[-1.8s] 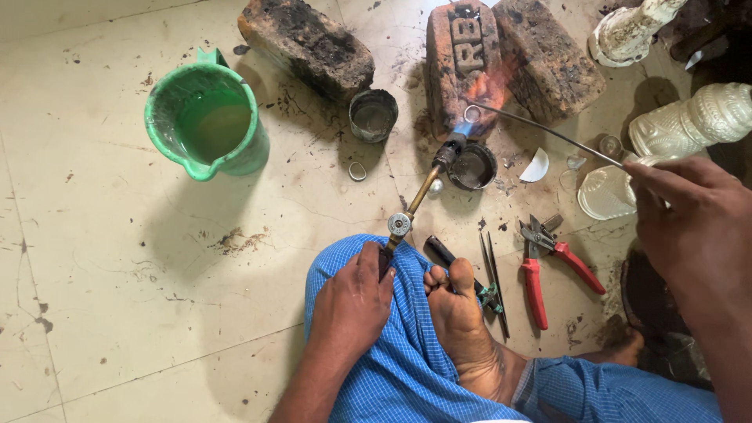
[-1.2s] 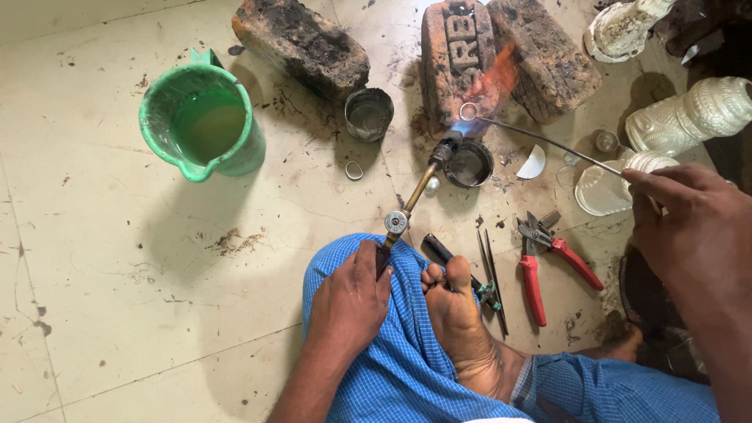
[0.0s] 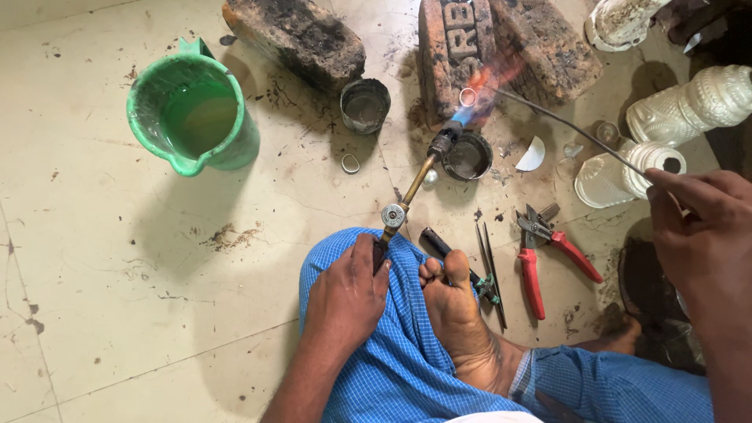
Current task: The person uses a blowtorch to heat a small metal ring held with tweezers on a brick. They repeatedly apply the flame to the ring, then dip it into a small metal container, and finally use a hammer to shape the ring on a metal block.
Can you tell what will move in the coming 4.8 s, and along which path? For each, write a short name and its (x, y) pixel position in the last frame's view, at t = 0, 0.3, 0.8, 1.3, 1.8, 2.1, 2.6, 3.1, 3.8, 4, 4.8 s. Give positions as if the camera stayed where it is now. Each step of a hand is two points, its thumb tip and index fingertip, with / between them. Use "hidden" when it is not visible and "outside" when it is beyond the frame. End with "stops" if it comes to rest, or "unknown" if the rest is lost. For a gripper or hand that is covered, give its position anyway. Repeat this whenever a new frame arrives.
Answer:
long thin metal rod: (576, 129) (573, 146) (565, 154) (558, 154) (555, 155) (556, 155) (553, 155) stops
right hand: (653, 185)/(654, 169) (639, 211)/(640, 195) (627, 217)/(624, 198) (621, 213)/(617, 201) (618, 212)/(616, 197) (617, 209)/(614, 198) (614, 208)/(610, 197) stops

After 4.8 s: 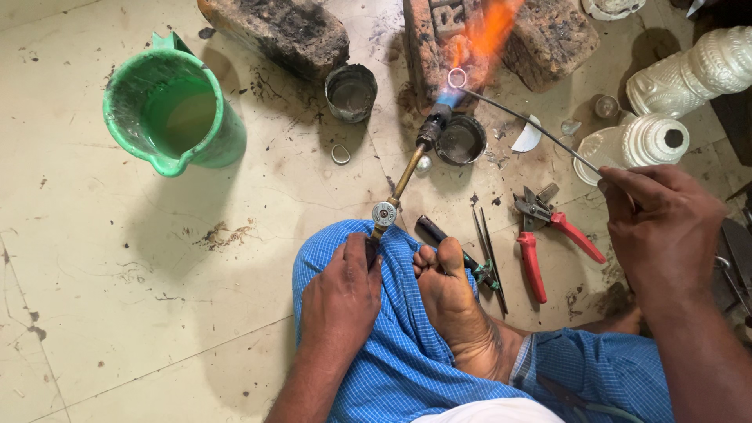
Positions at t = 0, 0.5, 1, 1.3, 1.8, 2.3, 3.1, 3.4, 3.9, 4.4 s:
right hand: (612, 189)/(609, 180) (612, 186)/(610, 176) (614, 185)/(610, 173) (613, 183)/(609, 175) (611, 182)/(607, 170) stops

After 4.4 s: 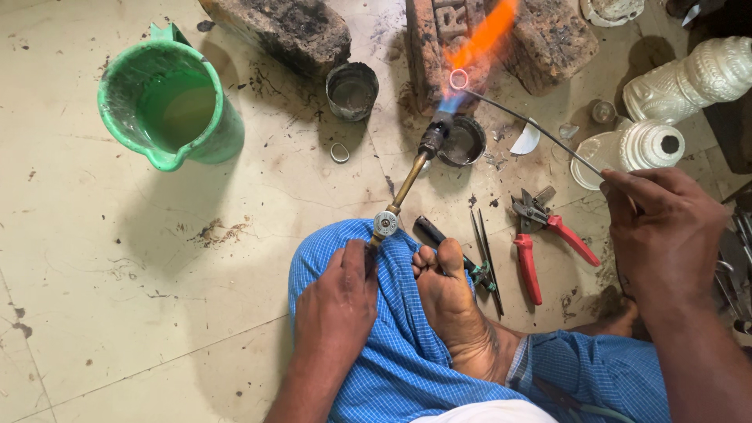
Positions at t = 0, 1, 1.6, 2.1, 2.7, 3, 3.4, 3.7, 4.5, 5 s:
brass gas blowtorch: (394, 209) (390, 214) (388, 213) (389, 211) (389, 211) (385, 210) (380, 210) (366, 210) (471, 267) (292, 139)
long thin metal rod: (546, 133) (545, 126) (547, 125) (547, 124) (547, 123) (549, 124) (558, 124) (566, 235) (561, 185) (555, 126)
left hand: (374, 270)/(359, 248) (371, 276)/(355, 247) (371, 272)/(355, 249) (371, 273)/(355, 250) (372, 273)/(356, 250) (373, 272)/(355, 248) (372, 268)/(353, 248) (363, 268)/(348, 251) (409, 330)/(411, 284) (299, 187)/(273, 170)
right hand: (613, 186)/(610, 175) (611, 180)/(611, 166) (614, 182)/(614, 168) (614, 181)/(614, 164) (614, 182)/(614, 166) (616, 180)/(615, 164) (624, 183)/(627, 167) (605, 282)/(606, 265) (449, 333)/(435, 296) (401, 242)/(423, 182)

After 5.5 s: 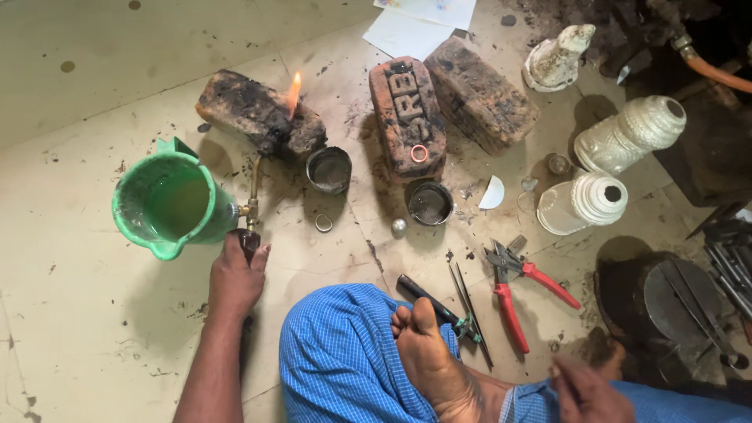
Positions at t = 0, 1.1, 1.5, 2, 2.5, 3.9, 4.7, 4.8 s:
small silver ring: (419, 154) (419, 154) (419, 154) (419, 154) (418, 145) (166, 180) (439, 250) (439, 250)
metal tweezers: (471, 315) (435, 282) (415, 184) (398, 133) (384, 138) (36, 174) (311, 224) (275, 215)
left hand: (268, 246)/(241, 232) (342, 281)/(324, 278) (341, 278)/(324, 277) (339, 277)/(324, 278) (339, 276)/(325, 278) (332, 255)/(335, 269) (339, 272)/(333, 278) (338, 272)/(332, 277)
right hand: (555, 372)/(559, 356) (461, 302)/(473, 300) (497, 227)/(496, 218) (473, 154)/(475, 142) (470, 151)/(469, 143) (201, 167)/(212, 170) (438, 229)/(435, 219) (403, 223)/(398, 211)

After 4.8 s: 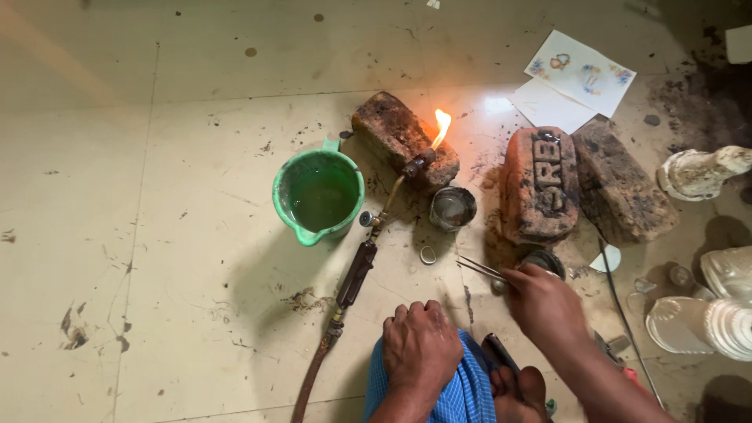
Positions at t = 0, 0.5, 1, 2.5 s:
small silver ring: (428, 255) (428, 254) (329, 186) (526, 340)
metal tweezers: (484, 269) (453, 254) (361, 177) (553, 376)
right hand: (510, 289)/(506, 276) (474, 260)/(466, 257) (375, 176)/(375, 184) (589, 406)/(589, 398)

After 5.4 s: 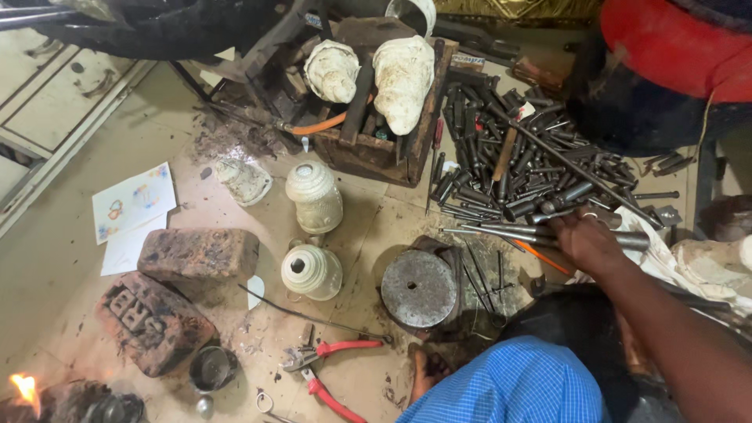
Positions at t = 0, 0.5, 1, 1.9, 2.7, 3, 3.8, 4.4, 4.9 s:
small silver ring: hidden hidden hidden outside (471, 417) (462, 401) (318, 415) outside outside
tapered steel ring mandrel: (552, 236) (560, 247) (609, 197) outside outside outside (320, 396) outside outside
small dark hammer: (550, 288) (550, 288) (550, 288) (550, 288) (550, 288) (550, 288) hidden hidden (450, 304)
right hand: (558, 237)/(552, 221) (561, 261)/(563, 238) (580, 220)/(593, 180) outside/(398, 402) (447, 418)/(425, 421) (434, 408)/outside (508, 311)/(499, 288) (441, 284)/(443, 273) (475, 333)/(477, 319)

